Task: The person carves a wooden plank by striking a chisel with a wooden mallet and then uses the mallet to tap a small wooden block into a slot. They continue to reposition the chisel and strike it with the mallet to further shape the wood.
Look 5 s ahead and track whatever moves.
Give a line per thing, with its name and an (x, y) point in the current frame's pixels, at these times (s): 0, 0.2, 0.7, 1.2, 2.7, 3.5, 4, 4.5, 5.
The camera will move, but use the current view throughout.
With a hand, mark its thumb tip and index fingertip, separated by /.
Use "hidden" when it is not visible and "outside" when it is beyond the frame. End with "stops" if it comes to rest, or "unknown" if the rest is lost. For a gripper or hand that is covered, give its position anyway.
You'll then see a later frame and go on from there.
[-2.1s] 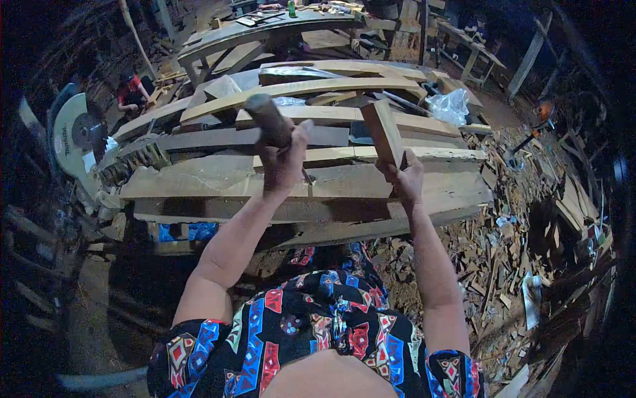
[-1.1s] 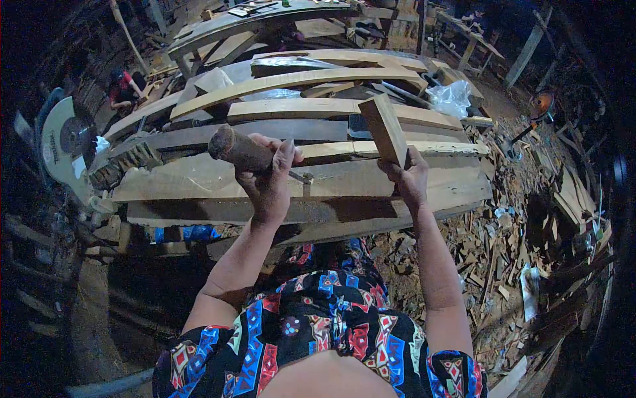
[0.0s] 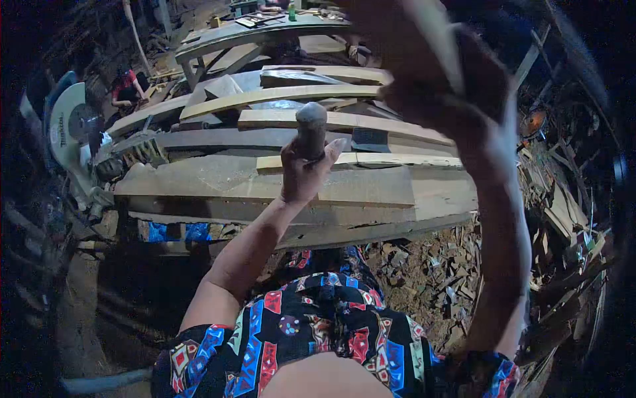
wooden-handled chisel: (310, 141) (311, 137) (319, 142) (291, 175) (329, 125) (358, 141) (358, 141) (294, 132) (278, 132)
wooden block mallet: (417, 42) (352, 98) (435, 45) (371, 115) (387, 142) (412, 91) (501, 91) (389, 137) (378, 145)
left hand: (335, 146)/(328, 146) (339, 142)/(329, 144) (346, 146)/(333, 149) (326, 169)/(311, 166) (356, 138)/(346, 130) (376, 158)/(372, 139) (374, 164)/(370, 144) (320, 132)/(312, 133) (295, 123)/(293, 127)
right hand: (429, 116)/(415, 48) (389, 141)/(394, 109) (414, 113)/(412, 60) (373, 155)/(381, 139) (381, 167)/(390, 165) (438, 139)/(441, 105) (470, 147)/(474, 112) (387, 167)/(392, 157) (379, 174)/(387, 164)

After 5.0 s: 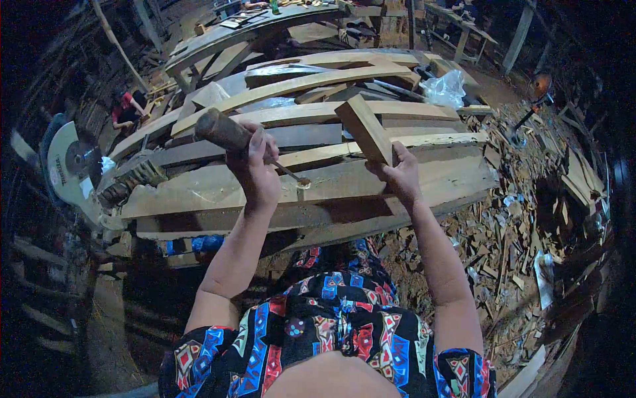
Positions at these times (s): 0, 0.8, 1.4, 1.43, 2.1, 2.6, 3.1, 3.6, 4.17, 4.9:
wooden-handled chisel: (243, 142) (245, 163) (266, 155) (267, 155) (278, 148) (280, 146) (281, 152) (256, 223) (240, 162) (269, 135)
wooden block mallet: (368, 132) (367, 133) (445, 11) (419, 14) (304, 26) (285, 46) (290, 104) (364, 128) (358, 131) (356, 132)
left hand: (259, 129)/(259, 133) (270, 148)/(265, 146) (295, 145)/(285, 148) (295, 145)/(285, 148) (306, 143)/(300, 142) (307, 138)/(303, 145) (307, 139)/(298, 148) (289, 204)/(281, 200) (268, 146)/(262, 147) (298, 135)/(293, 132)
right hand: (373, 164)/(380, 152) (379, 166)/(379, 152) (364, 86)/(358, 33) (341, 104)/(332, 53) (349, 105)/(334, 44) (335, 139)/(332, 78) (346, 153)/(343, 110) (363, 160)/(374, 152) stops

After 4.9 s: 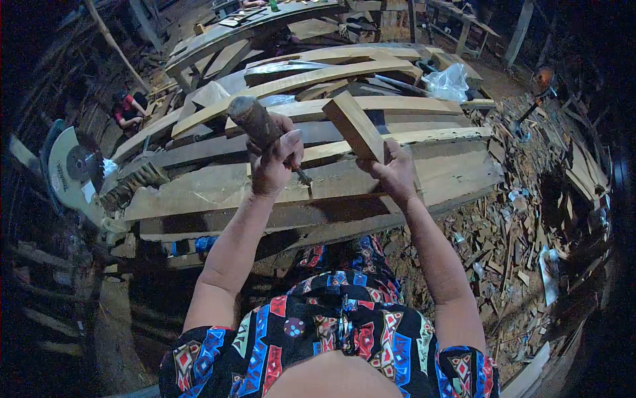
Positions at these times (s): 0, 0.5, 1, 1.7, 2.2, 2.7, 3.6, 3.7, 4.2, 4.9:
wooden-handled chisel: (266, 135) (275, 122) (298, 121) (307, 118) (284, 128) (226, 141) (281, 129) (291, 129) (301, 126) (314, 124)
wooden block mallet: (358, 129) (372, 77) (424, 2) (356, 52) (375, 68) (382, 121) (372, 129) (370, 111) (405, 17) (337, 85)
left hand: (296, 134)/(291, 131) (309, 125)/(299, 130) (327, 131)/(317, 133) (337, 136)/(325, 132) (312, 138)/(303, 137) (251, 121)/(243, 126) (318, 134)/(308, 140) (327, 137)/(314, 140) (336, 138)/(323, 138) (345, 139)/(330, 133)
right hand: (365, 162)/(373, 149) (386, 127)/(388, 109) (413, 77)/(383, 22) (413, 95)/(407, 76) (390, 126)/(392, 102) (383, 152)/(389, 147) (387, 149)/(389, 145) (391, 134)/(393, 131) (436, 75)/(429, 34) (397, 132)/(388, 101)

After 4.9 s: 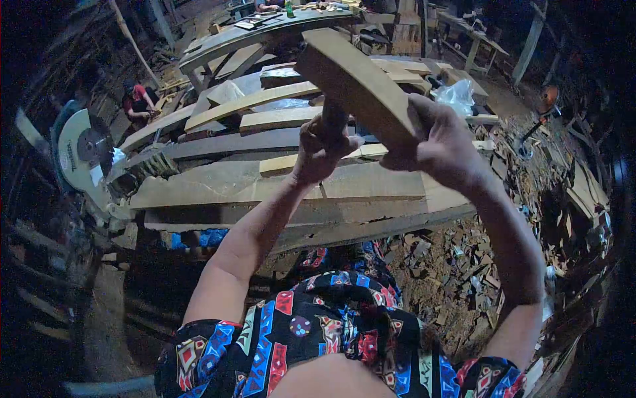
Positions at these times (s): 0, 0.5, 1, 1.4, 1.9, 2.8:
wooden-handled chisel: (332, 125) (330, 120) (270, 133) (268, 123) (292, 122) (340, 120)
wooden block mallet: (360, 90) (378, 86) (385, 134) (382, 135) (380, 136) (342, 74)
left hand: (360, 141)/(346, 135) (356, 140)/(343, 134) (300, 125)/(291, 129) (298, 112)/(292, 122) (324, 123)/(316, 129) (366, 128)/(355, 117)
right hand: (409, 135)/(404, 108) (393, 145)/(401, 114) (387, 163)/(395, 157) (383, 167)/(392, 157) (382, 167)/(392, 157) (466, 75)/(468, 46)

